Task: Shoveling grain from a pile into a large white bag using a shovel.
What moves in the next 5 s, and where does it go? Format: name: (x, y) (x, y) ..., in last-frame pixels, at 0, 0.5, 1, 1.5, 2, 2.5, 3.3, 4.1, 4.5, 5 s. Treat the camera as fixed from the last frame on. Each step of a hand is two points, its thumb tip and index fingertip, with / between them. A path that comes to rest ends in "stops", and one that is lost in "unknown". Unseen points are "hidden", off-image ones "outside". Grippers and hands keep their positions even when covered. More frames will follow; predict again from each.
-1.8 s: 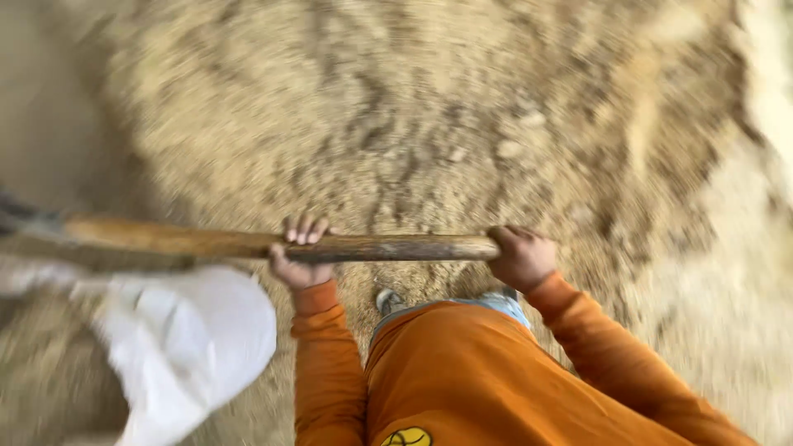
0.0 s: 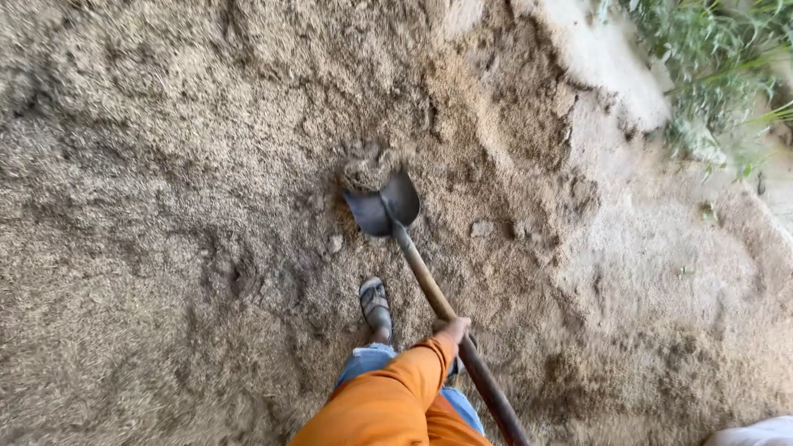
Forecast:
wooden-handled metal shovel: (439, 304) (475, 338) (427, 277) (378, 185) (351, 182) (310, 220) outside outside outside outside
left hand: (472, 317)/(465, 323) (511, 356)/(507, 363) (455, 285)/(450, 288) (418, 209)/(414, 215) (382, 188)/(381, 194) (347, 208)/(346, 215) (167, 439)/(171, 431) outside outside outside

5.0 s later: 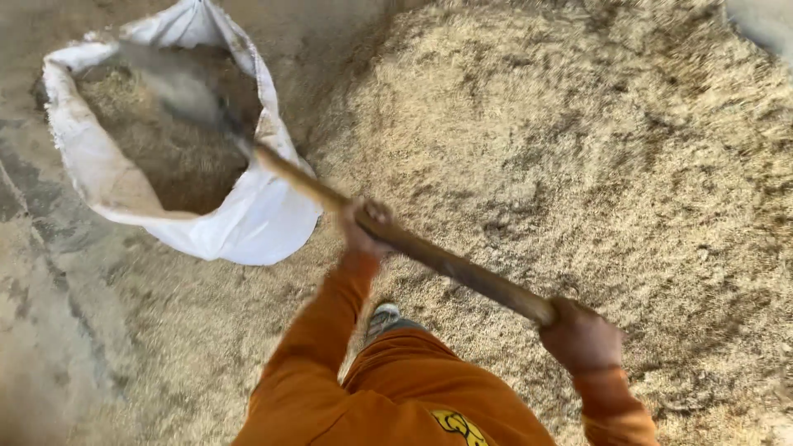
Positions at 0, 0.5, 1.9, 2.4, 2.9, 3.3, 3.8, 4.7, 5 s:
wooden-handled metal shovel: (328, 198) (356, 188) outside outside outside outside outside (570, 445) outside
left hand: (358, 197)/(365, 210) (388, 222)/(404, 225) outside outside outside outside outside outside outside
right hand: (548, 312)/(552, 321) (552, 370)/(562, 362) outside unknown

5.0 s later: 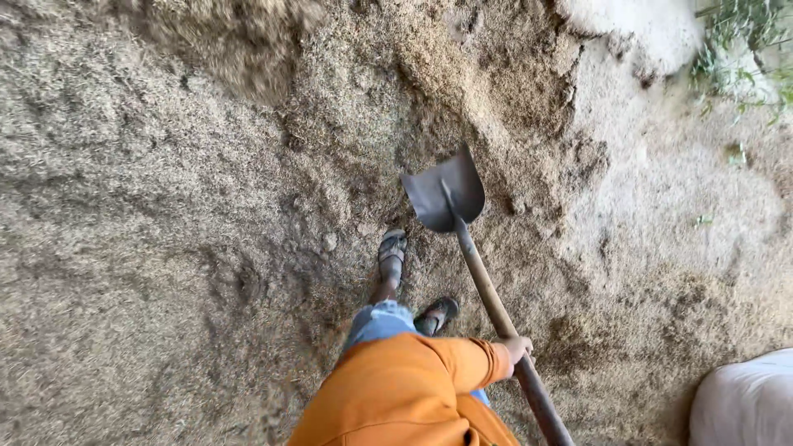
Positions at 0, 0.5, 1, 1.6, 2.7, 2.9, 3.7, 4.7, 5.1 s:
wooden-handled metal shovel: (496, 312) (411, 158) (380, 148) (380, 141) (306, 131) (281, 184) outside outside outside
left hand: (527, 334)/(522, 336) (457, 191)/(451, 191) (420, 172)/(416, 176) (414, 141)/(409, 142) (351, 138)/(345, 145) (325, 172)/(326, 179) (63, 381)/(80, 375) outside outside
right hand: (556, 377)/(568, 373) (532, 313)/(547, 306) (507, 300)/(520, 286) (494, 259)/(503, 247) (487, 234)/(492, 220) (489, 226)/(487, 211) (339, 227)/(329, 217) (343, 349)/(356, 321) (317, 282)/(317, 273)

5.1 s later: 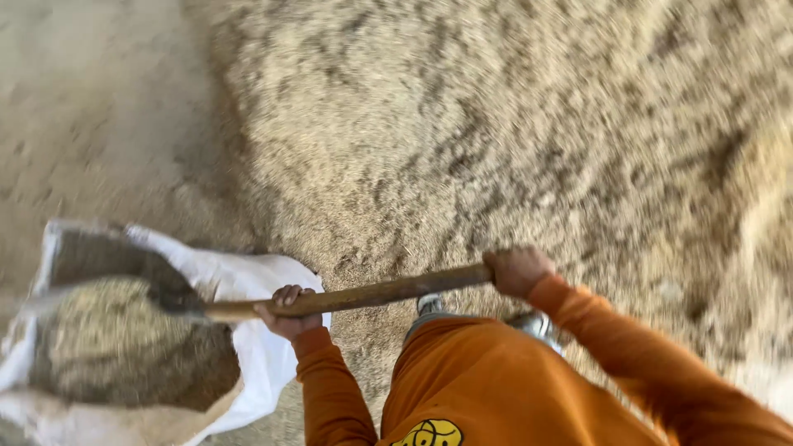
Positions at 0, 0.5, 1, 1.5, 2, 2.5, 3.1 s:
wooden-handled metal shovel: (273, 307) (330, 286) (382, 177) (532, 204) (553, 186) (560, 209) (553, 178)
left hand: (256, 298)/(275, 296) (251, 311)/(275, 295) (391, 169)/(400, 178) (555, 219)/(549, 227) (575, 206)/(567, 212) (590, 219)/(581, 219) (577, 191)/(570, 196)
right hand: (489, 272)/(492, 267) (529, 244)/(528, 232) (580, 291)/(588, 283) (579, 399)/(602, 405) (549, 374)/(562, 381) (566, 397)/(579, 403) (591, 349)/(607, 354)

